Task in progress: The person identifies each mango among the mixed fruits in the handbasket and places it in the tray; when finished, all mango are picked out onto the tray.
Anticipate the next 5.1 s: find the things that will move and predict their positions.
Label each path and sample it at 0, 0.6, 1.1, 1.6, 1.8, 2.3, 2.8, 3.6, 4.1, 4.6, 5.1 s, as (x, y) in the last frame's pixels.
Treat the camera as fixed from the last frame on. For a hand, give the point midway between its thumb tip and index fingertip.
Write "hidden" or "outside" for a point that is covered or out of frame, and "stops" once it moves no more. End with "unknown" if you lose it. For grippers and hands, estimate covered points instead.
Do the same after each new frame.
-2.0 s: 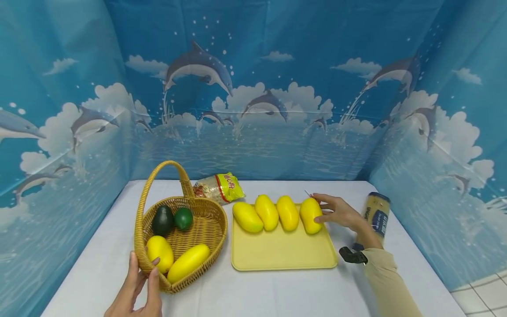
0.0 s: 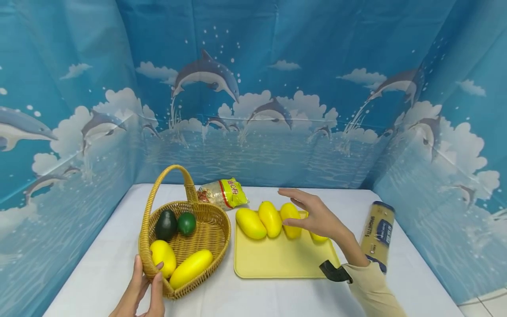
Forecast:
yellow mango: (163, 258) (163, 258) (163, 258) (163, 258) (163, 258) (164, 258) (165, 257) (176, 241) (215, 239) (252, 249) (260, 258)
right hand: (288, 208) (238, 226) (197, 236) (169, 247) (167, 246) (161, 247) (166, 250) (182, 231) (222, 227) (259, 242) (267, 249)

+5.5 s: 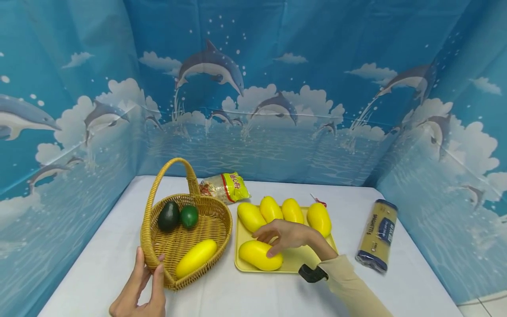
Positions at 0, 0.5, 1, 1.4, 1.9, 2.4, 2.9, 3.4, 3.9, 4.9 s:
yellow mango: (196, 257) (196, 257) (196, 257) (196, 257) (196, 257) (194, 262) (177, 247) (174, 253) (174, 254) (174, 258)
right hand: (267, 245) (266, 244) (267, 245) (268, 240) (244, 227) (202, 247) (186, 232) (181, 229) (177, 236) (177, 248)

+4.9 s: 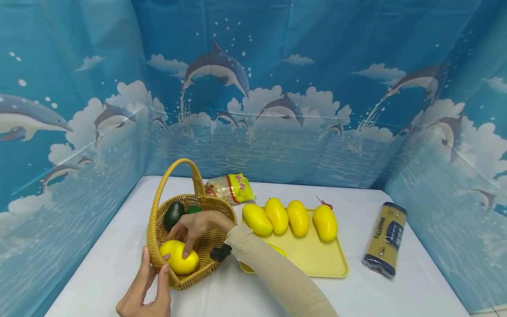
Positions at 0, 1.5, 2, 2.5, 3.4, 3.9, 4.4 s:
yellow mango: (179, 257) (234, 228) (274, 233) (301, 242) (306, 252) stops
right hand: (182, 248) (243, 218) (283, 224) (310, 233) (317, 244) (322, 244) (325, 241)

